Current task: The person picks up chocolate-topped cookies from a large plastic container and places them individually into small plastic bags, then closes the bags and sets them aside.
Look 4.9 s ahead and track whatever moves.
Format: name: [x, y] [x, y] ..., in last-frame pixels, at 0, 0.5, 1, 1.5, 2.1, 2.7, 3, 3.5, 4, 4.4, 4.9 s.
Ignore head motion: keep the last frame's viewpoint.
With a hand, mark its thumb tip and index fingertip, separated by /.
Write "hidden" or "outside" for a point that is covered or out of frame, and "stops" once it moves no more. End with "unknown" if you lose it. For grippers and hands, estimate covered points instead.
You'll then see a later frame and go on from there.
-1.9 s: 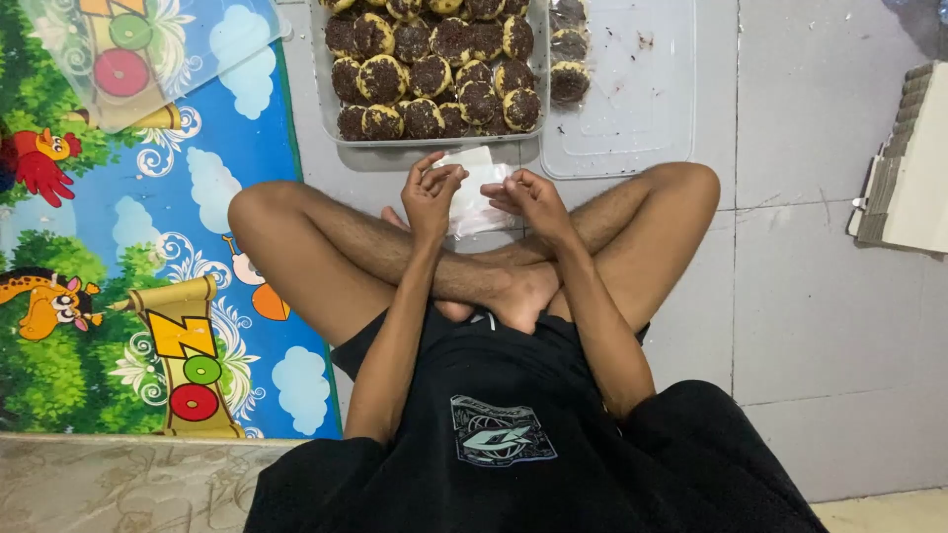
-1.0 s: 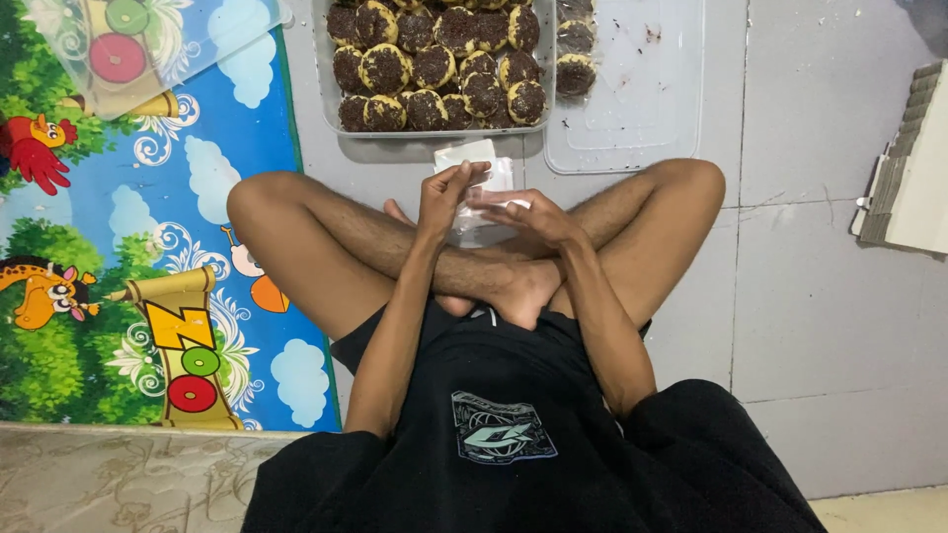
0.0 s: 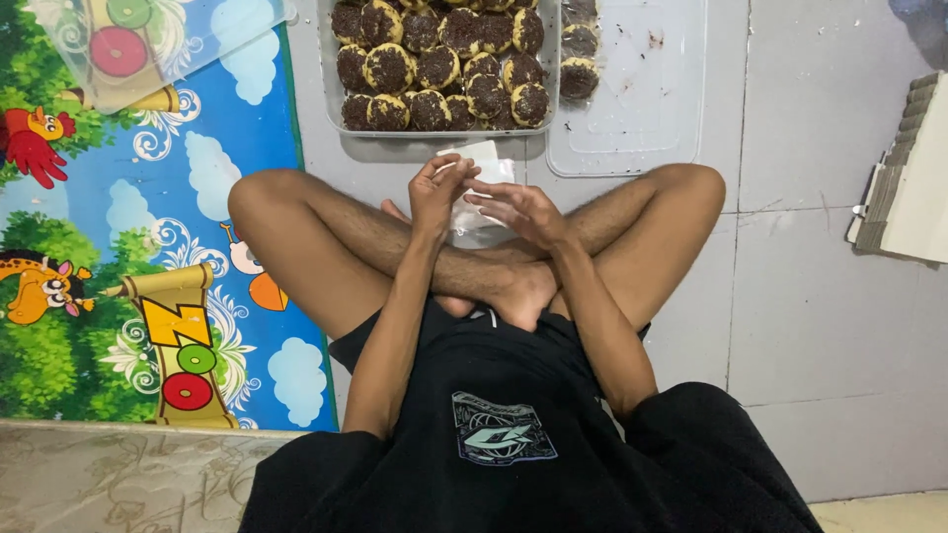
small clear plastic bag: [477, 204] [471, 194] [466, 190] [471, 182] [461, 174] [418, 166] [412, 163] [413, 162] [414, 160] [402, 155] [429, 108]
chocolate-topped cookie: [438, 67] [438, 67] [438, 67] [438, 67] [438, 67] [438, 67] [438, 67] [438, 67] [435, 68] [454, 58] [502, 154]
left hand: [465, 163]/[460, 158] [433, 157]/[447, 131] [436, 154]/[434, 142] [449, 155]/[447, 154] [439, 148]/[445, 153] [392, 156]/[409, 149] [391, 155]/[408, 146] [393, 156]/[407, 150] [394, 156]/[407, 144] [379, 144]/[388, 122] [397, 88]/[405, 59]
right hand: [515, 193]/[474, 188] [476, 223]/[475, 166] [467, 224]/[466, 178] [456, 222]/[459, 200] [451, 224]/[457, 200] [482, 130]/[483, 98] [445, 97]/[435, 38] [454, 89]/[430, 41] [448, 88]/[433, 41] [460, 82]/[458, 34] [504, 179]/[515, 130]

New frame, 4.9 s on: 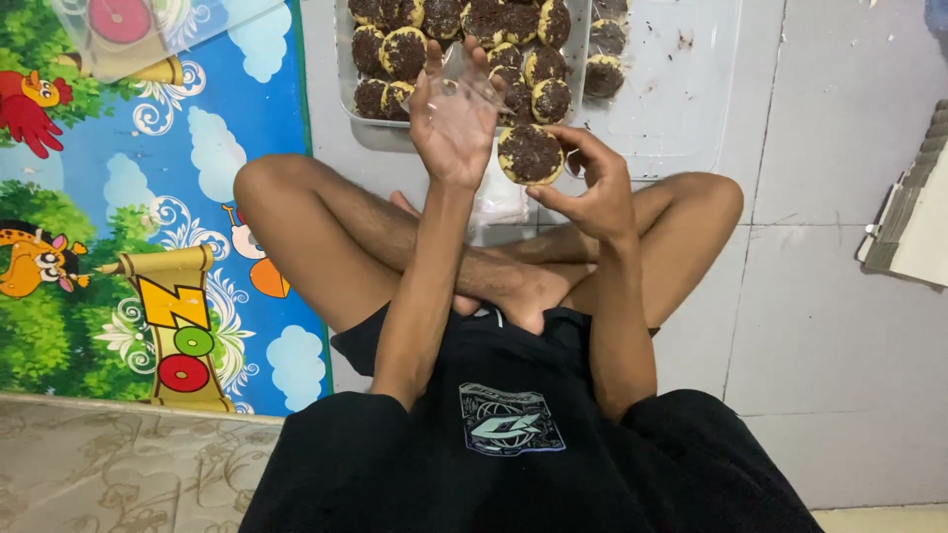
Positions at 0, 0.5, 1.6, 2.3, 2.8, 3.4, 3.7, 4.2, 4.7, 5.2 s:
small clear plastic bag: [456, 101] [485, 92] [477, 94] [470, 101] [456, 105] [445, 110] [446, 111] [438, 114] [418, 125] [435, 112]
chocolate-topped cookie: [529, 154] [535, 138] [519, 139] [517, 142] [508, 143] [503, 145] [511, 141] [507, 147] [505, 101] [475, 58]
left hand: [425, 78]/[434, 46] [453, 94]/[447, 52] [470, 102]/[454, 79] [459, 101]/[435, 93] [454, 97]/[427, 70] [444, 108]/[415, 79] [441, 109]/[411, 88] [440, 115]/[409, 86] [362, 111]/[364, 94] [376, 99]/[378, 84]
right hand: [530, 182]/[546, 130] [528, 166]/[555, 116] [513, 171]/[539, 117] [510, 175]/[531, 120] [504, 176]/[523, 124] [498, 179]/[521, 123] [503, 170]/[528, 122] [500, 178]/[521, 126] [503, 133]/[526, 79] [491, 84]/[501, 56]

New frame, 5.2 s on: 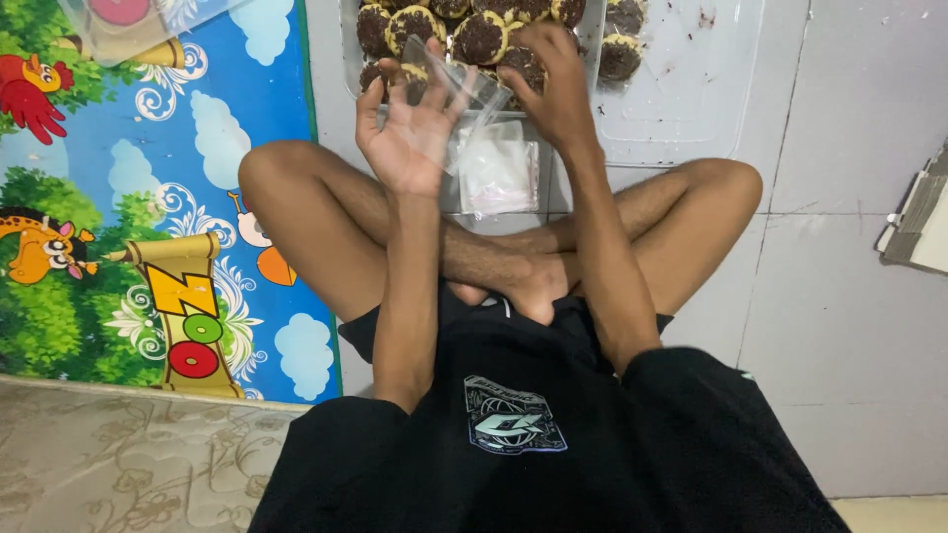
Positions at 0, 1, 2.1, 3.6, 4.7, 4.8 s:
small clear plastic bag: [441, 101] [485, 146] [489, 126] [485, 128] [399, 128] [400, 127]
left hand: [381, 87]/[383, 72] [468, 117]/[396, 58] [431, 102]/[448, 58] [458, 104]/[463, 74] [354, 106]/[377, 96] [354, 108]/[377, 96]
right hand: [500, 69]/[510, 40] [521, 145]/[508, 132] [476, 188]/[471, 148] [480, 202]/[461, 157] [489, 69]/[495, 5] [485, 77]/[489, 10]

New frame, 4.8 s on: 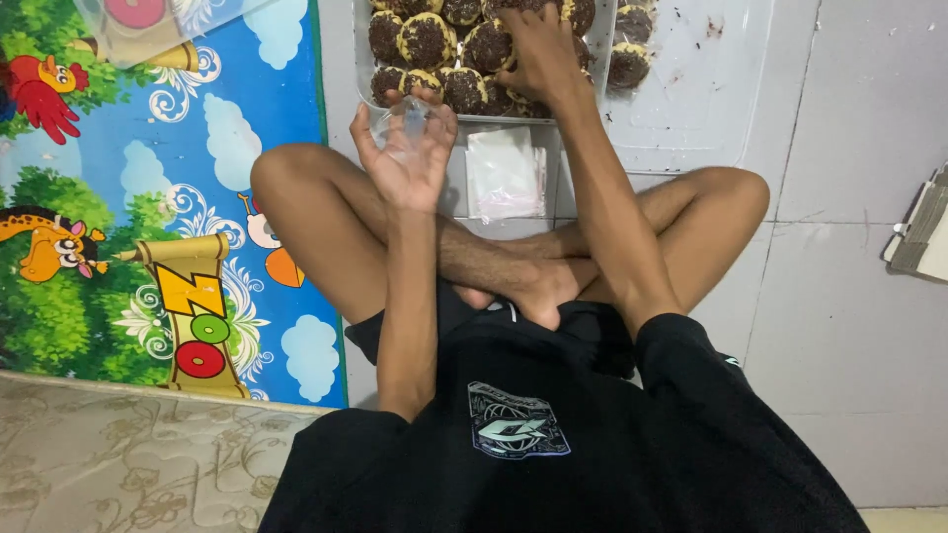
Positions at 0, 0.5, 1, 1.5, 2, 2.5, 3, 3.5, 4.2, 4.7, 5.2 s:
small clear plastic bag: [410, 129] [419, 126] [424, 111] [466, 113] [481, 106] [484, 106] [498, 110] [504, 122] [512, 113] [518, 117] [518, 124]
chocolate-topped cookie: [487, 46] [486, 45] [512, 40] [543, 159] [555, 139] [543, 149] [538, 137] [533, 132] stops
left hand: [365, 110]/[388, 99] [371, 107]/[397, 93] [376, 95]/[405, 69] [414, 92]/[443, 46] [449, 94]/[448, 38] [479, 95]/[454, 43] [485, 95]/[468, 46] [501, 106]/[488, 61] [506, 113]/[499, 43] [551, 124]/[511, 52] [543, 126]/[518, 52]
right hand: [493, 80]/[499, 15] [491, 70]/[500, 24] [510, 70]/[533, 24] [537, 184]/[557, 130] [540, 166]/[576, 111] [533, 177]/[555, 125] [529, 165]/[555, 115] [520, 165]/[550, 112] [534, 152]/[550, 122] [533, 155]/[560, 126] [535, 162]/[557, 124]

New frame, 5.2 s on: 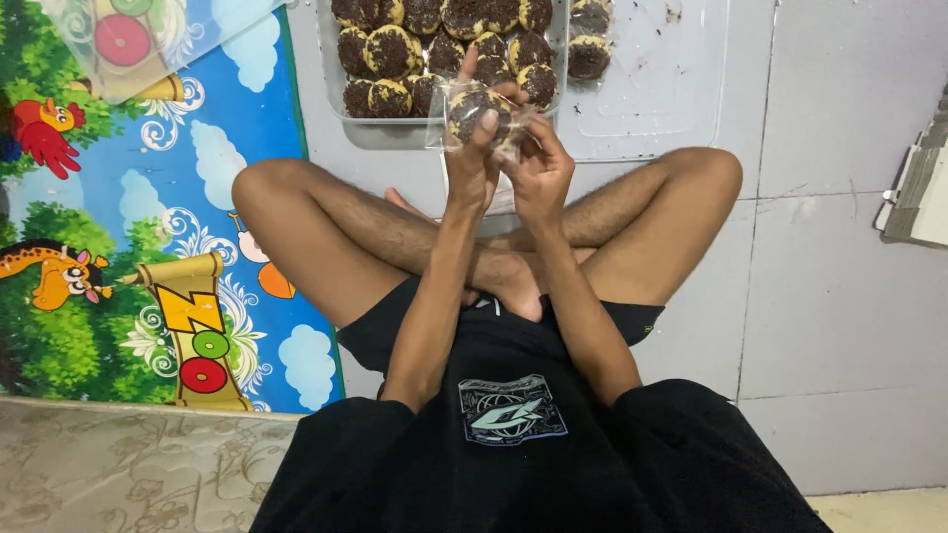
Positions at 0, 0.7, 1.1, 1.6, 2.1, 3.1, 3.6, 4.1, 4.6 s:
small clear plastic bag: [474, 118] [468, 119] [474, 117] [476, 119] [478, 119] [488, 106] [496, 157] [488, 165] [493, 165]
chocolate-topped cookie: [476, 116] [463, 115] [472, 111] [469, 118] [465, 113] [473, 104] [496, 164] [488, 172] [493, 172]
left hand: [494, 117]/[469, 51] [462, 115]/[462, 64] [472, 115]/[456, 62] [429, 106]/[456, 66] [466, 114]/[462, 68] [436, 115]/[458, 84] [478, 149]/[479, 128] [470, 142]/[469, 140] [479, 149]/[475, 141]
right hand: [494, 153]/[513, 115] [504, 147]/[510, 110] [508, 131]/[507, 141] [513, 134]/[507, 139] [521, 133]/[514, 138] [535, 121]/[532, 120] [528, 134]/[530, 129] [515, 147]/[517, 143] [522, 146]/[524, 140]

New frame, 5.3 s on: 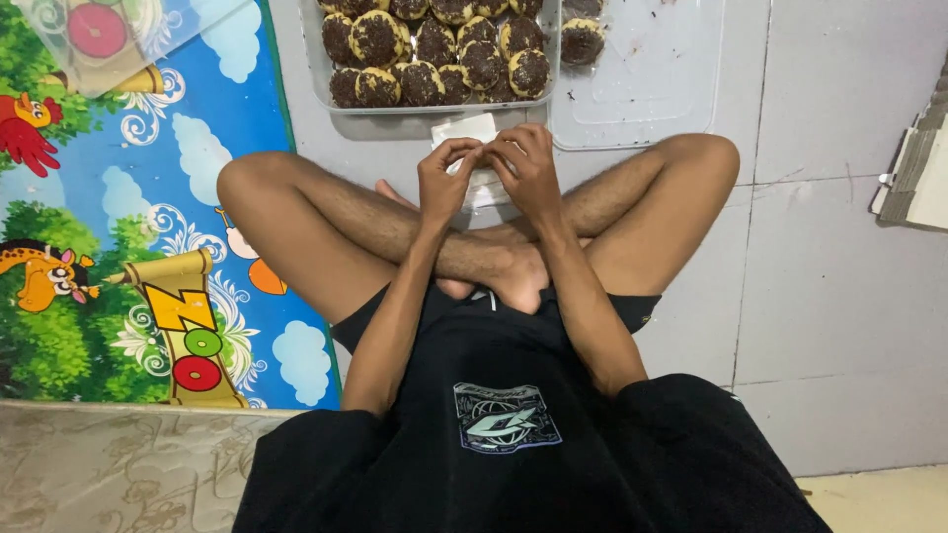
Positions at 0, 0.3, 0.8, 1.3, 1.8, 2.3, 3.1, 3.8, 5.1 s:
small clear plastic bag: [483, 157] [480, 160] [490, 161] [492, 156] [494, 161] [497, 162] [473, 143] [475, 140] [485, 151]
left hand: [481, 150]/[481, 143] [477, 152]/[476, 144] [485, 157]/[483, 155] [492, 162]/[485, 153] [495, 166]/[489, 152] [489, 162]/[494, 157] [456, 136]/[450, 137] stops
right hand: [488, 152]/[486, 148] [481, 158]/[481, 153] [498, 154]/[489, 146] [492, 168]/[491, 158] [496, 168]/[501, 168] [505, 160]/[509, 170] [715, 120]/[715, 129] [816, 158]/[824, 156] [503, 149]/[508, 147]

